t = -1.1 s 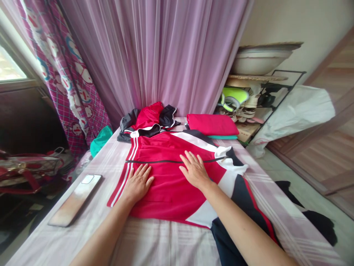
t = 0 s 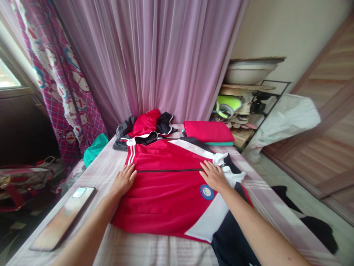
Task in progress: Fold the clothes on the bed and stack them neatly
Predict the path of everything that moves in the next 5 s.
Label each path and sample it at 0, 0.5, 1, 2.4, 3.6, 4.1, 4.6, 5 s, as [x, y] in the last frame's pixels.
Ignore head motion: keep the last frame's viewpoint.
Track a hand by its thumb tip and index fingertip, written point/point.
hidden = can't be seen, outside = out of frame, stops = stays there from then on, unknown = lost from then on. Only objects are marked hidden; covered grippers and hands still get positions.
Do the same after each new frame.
left hand: [135, 172]/[135, 165] [138, 174]/[136, 166] [138, 176]/[137, 167] [141, 177]/[142, 168] [141, 174]/[138, 165] [136, 172]/[134, 163] [136, 185]/[135, 175] [132, 188]/[133, 178]
right hand: [203, 172]/[201, 163] [187, 165]/[186, 158] [177, 143]/[177, 139] [155, 149]/[154, 140] [192, 174]/[188, 165] [220, 179]/[216, 171] [209, 187]/[206, 176] [217, 186]/[214, 176]

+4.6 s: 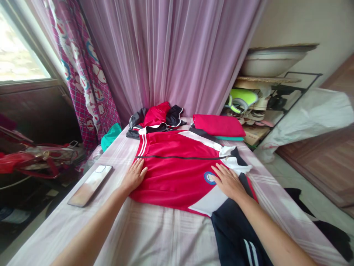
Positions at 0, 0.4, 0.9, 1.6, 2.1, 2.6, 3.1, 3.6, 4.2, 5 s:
red, white and navy track jacket: [184, 169] [184, 169] [184, 169] [184, 169] [184, 169] [185, 169] [185, 169] [184, 167] [181, 167] [184, 162]
left hand: [145, 167]/[145, 160] [141, 170]/[142, 162] [154, 175]/[154, 165] [178, 182]/[181, 176] [217, 214]/[212, 213] [186, 174]/[183, 171] [192, 192]/[189, 188] [173, 162]/[170, 160] [193, 178]/[196, 172] [149, 190]/[156, 185]
right hand: [212, 176]/[211, 167] [221, 176]/[218, 167] [225, 175]/[221, 168] [253, 172]/[251, 171] [257, 169]/[255, 169] [258, 170]/[256, 170] [252, 188]/[243, 185] [245, 196]/[238, 186] [204, 174]/[202, 166] [240, 99]/[243, 95]

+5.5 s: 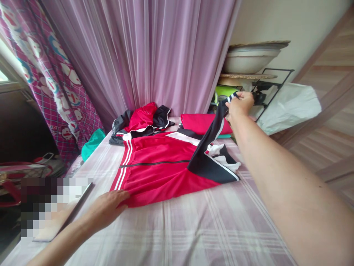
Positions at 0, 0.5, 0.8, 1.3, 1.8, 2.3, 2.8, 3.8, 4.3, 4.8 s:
left hand: [125, 202]/[129, 197] [135, 168]/[134, 166] [119, 176]/[112, 172] [117, 177]/[112, 173] [124, 180]/[124, 172] [133, 180]/[136, 172] [138, 176]/[139, 169] [169, 162]/[170, 159] [140, 168]/[139, 160] [144, 169]/[145, 163]
right hand: [235, 98]/[234, 92] [218, 122]/[217, 118] [228, 169]/[229, 172] [243, 186]/[247, 192] [231, 181]/[229, 182] [229, 162]/[229, 162] [201, 152]/[198, 153] [218, 187]/[207, 173] [235, 187]/[227, 186] [246, 196]/[236, 193]

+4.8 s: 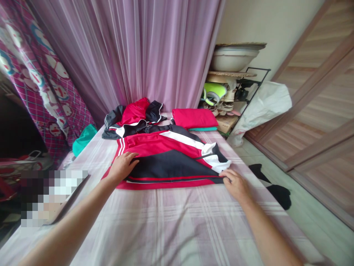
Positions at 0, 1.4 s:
left hand: [138, 159]/[138, 155] [136, 171]/[136, 161]
right hand: [227, 178]/[219, 176] [174, 172]/[172, 162]

